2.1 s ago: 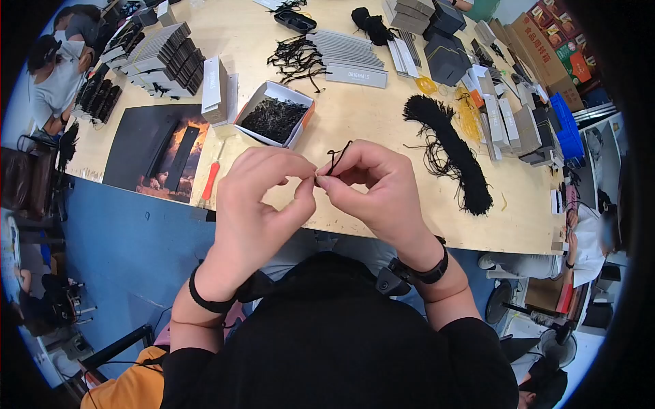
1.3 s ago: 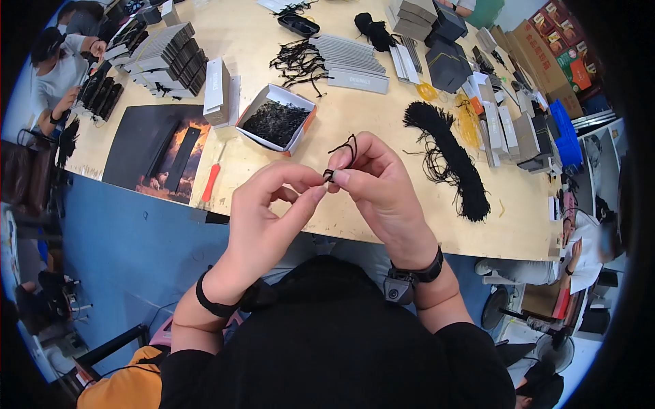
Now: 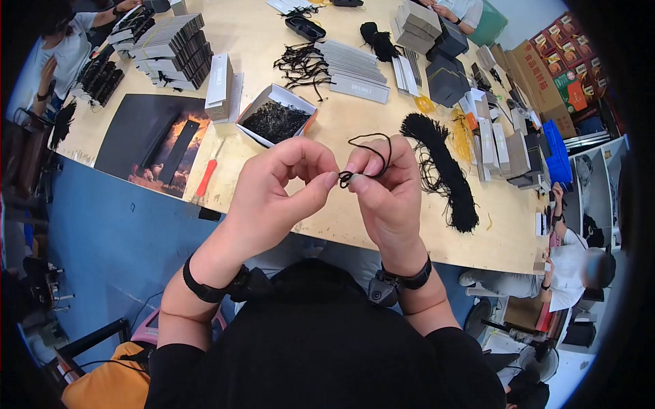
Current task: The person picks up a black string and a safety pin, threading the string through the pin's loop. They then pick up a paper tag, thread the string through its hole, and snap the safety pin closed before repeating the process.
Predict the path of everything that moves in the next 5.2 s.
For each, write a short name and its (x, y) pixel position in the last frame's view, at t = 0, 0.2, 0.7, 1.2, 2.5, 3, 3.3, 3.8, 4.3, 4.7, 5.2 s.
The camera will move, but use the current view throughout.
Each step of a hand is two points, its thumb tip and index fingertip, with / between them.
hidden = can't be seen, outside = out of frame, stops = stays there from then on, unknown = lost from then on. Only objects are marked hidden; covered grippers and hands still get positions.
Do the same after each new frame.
black string: (375, 153) (380, 155) (384, 166) (383, 170) (373, 173) (369, 179) (371, 176) (374, 162) (369, 165) (354, 166) (347, 154)
small safety pin: (341, 179) (346, 185) (344, 180) (344, 181) (341, 182) (337, 186) (338, 188) (343, 173) (335, 179) (328, 184) (308, 183)
left hand: (331, 180)/(330, 171) (336, 190)/(335, 177) (340, 186)/(339, 172) (333, 177)/(338, 174) (335, 183)/(331, 170) (328, 184)/(327, 168) (322, 186)/(325, 176) (339, 176)/(339, 157) (316, 174)/(321, 167) (316, 184)/(315, 177) (287, 189)/(295, 177)
right hand: (352, 182)/(373, 167) (351, 184)/(374, 169) (352, 184)/(378, 177) (353, 184)/(371, 177) (351, 184)/(365, 181) (349, 187)/(365, 186) (351, 187)/(365, 185) (364, 174)/(380, 170) (366, 173)/(381, 172) (388, 146)/(379, 151) (398, 122)/(382, 122)

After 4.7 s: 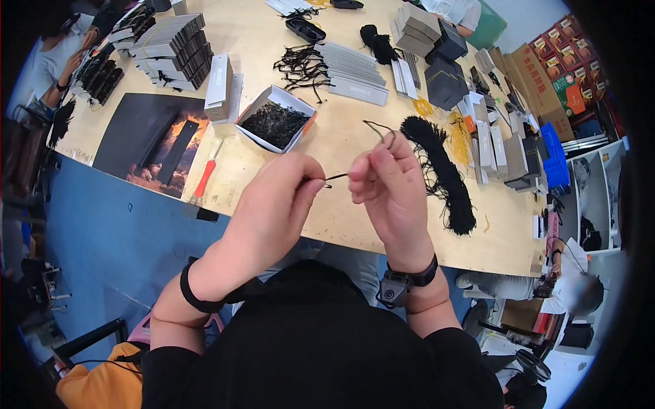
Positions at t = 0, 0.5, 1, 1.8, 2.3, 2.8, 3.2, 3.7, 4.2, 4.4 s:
black string: (353, 169) (346, 157) (348, 163) (258, 215) (214, 254) (173, 250) (162, 245) (153, 239) (187, 225) (178, 242)
small safety pin: (327, 186) (307, 185) (297, 189) hidden hidden hidden hidden hidden hidden hidden
gray paper tag: hidden hidden hidden hidden (150, 111) (195, 92) (204, 85) (172, 136) (153, 257) (169, 256)
left hand: (315, 186)/(315, 178) (286, 191)/(294, 178) (271, 198)/(273, 185) (227, 267)/(243, 278) (218, 260)/(225, 249) (178, 271)/(184, 275) (165, 257)/(176, 261) (151, 254)/(168, 253) (176, 240)/(190, 237) (173, 254)/(183, 254)
right hand: (388, 149)/(379, 153) (398, 124)/(381, 125) (424, 113)/(403, 132) (269, 166)/(273, 168) (203, 252)/(203, 242) (209, 87)/(228, 86) (221, 72)/(238, 77) (213, 115)/(204, 114) (185, 213)/(190, 216) (211, 240)/(216, 237)

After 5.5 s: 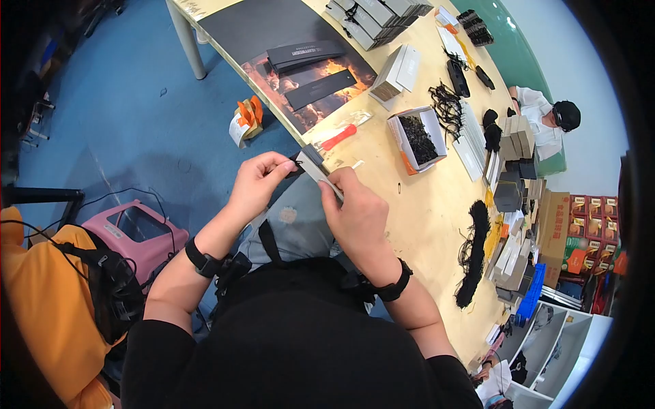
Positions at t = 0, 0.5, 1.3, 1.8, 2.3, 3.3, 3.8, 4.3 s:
black string: (295, 163) (291, 161) (295, 166) (294, 167) (289, 174) (495, 238) (504, 246) (502, 231)
gray paper tag: hidden (312, 173) (311, 174) (306, 180) (297, 187) (488, 255) (504, 257) (508, 238)
left hand: (291, 166)/(293, 169) (289, 164)/(289, 159) (289, 169)/(290, 168) (288, 170)/(290, 172) (284, 179)/(290, 178) (472, 234)/(473, 229) (476, 234)/(478, 234) (491, 221)/(496, 202)

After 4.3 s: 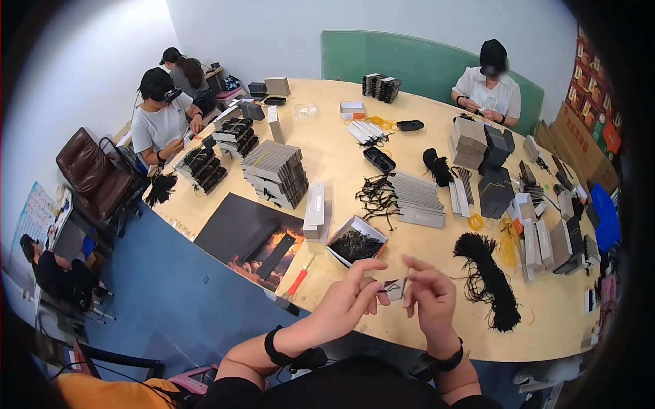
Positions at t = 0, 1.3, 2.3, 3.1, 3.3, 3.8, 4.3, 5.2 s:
black string: (395, 285) (431, 288) (344, 311) (390, 217) (390, 217) hidden hidden hidden
gray paper tag: (394, 289) (385, 327) (389, 329) (415, 220) (420, 222) stops
black string: hidden hidden hidden hidden hidden (479, 262) (507, 238) (434, 310)
left hand: (376, 286)/(383, 267) (396, 327)/(401, 318) (321, 283)/(328, 291) (366, 241)/(365, 234) (360, 251)/(360, 246) (357, 252)/(359, 249) (354, 254)/(353, 253) (347, 285)/(352, 281)
right hand: (417, 283)/(412, 277) (459, 264)/(462, 263) (407, 329)/(408, 334) (425, 221)/(430, 217) (447, 216)/(452, 211) (482, 264)/(486, 264) (518, 236)/(520, 239) (468, 302)/(469, 307)

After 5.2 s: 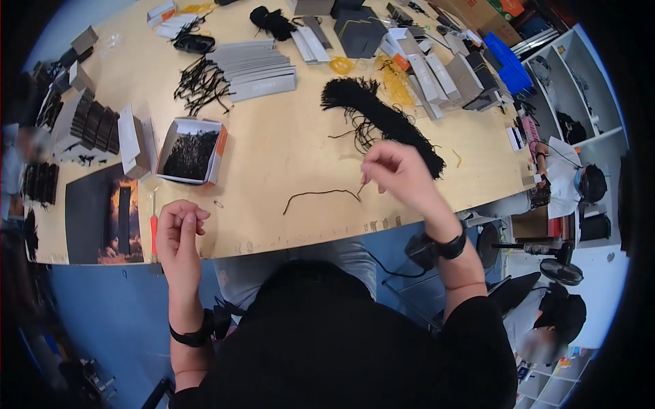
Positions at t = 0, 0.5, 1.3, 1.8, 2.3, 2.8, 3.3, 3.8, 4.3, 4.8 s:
black string: (321, 191) (291, 203) (265, 202) (274, 221) (254, 203) (256, 208) (263, 196) (244, 173) (237, 178) (238, 178)
left hand: (190, 214)/(193, 205) (199, 231)/(199, 227) (266, 213)/(255, 191) (246, 207)/(245, 200) (241, 206)/(237, 200) (246, 213)/(245, 207) (242, 212)/(219, 161) (221, 193)/(219, 182) (222, 188)/(222, 171) (220, 196)/(219, 190)
right hand: (367, 165)/(371, 170) (311, 208)/(315, 203) (283, 205)/(286, 195) (266, 213)/(266, 210) (261, 203)/(263, 203) (260, 215)/(260, 212) (253, 200)/(252, 196) (251, 181)/(253, 177) (238, 182)/(241, 177) (242, 180)/(245, 175)

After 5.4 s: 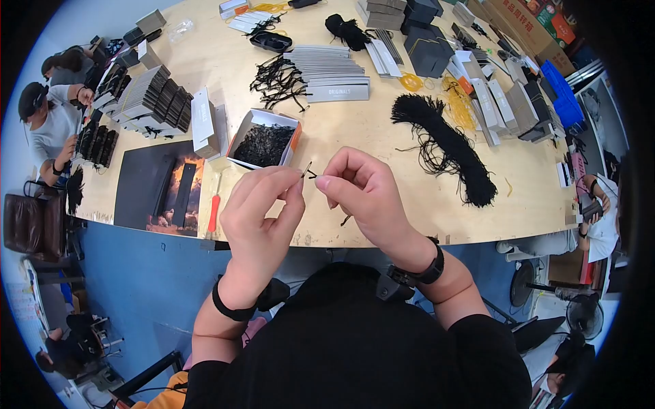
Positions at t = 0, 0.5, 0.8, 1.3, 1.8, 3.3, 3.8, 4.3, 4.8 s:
black string: (317, 179) (315, 175) (313, 180) (334, 193) (294, 174) (314, 202) (314, 203) (289, 201) (306, 188)
small safety pin: (307, 169) (307, 177) (309, 188) (305, 197) hidden (310, 195) (316, 197) (317, 194) (305, 199)
left hand: (292, 186)/(293, 178) (295, 192)/(297, 182) (301, 201)/(300, 190) (300, 193)/(302, 187) (279, 167)/(279, 167) (304, 198)/(303, 197) (308, 195)/(309, 194) (309, 199)/(307, 194) (301, 189)/(300, 186)
right hand: (321, 181)/(326, 185) (317, 179)/(322, 181) (320, 185)/(319, 181) (322, 201)/(321, 195) (323, 165)/(328, 159) (331, 201)/(326, 194) (324, 204)/(324, 193) (324, 192)/(325, 186) (328, 192)/(336, 180)

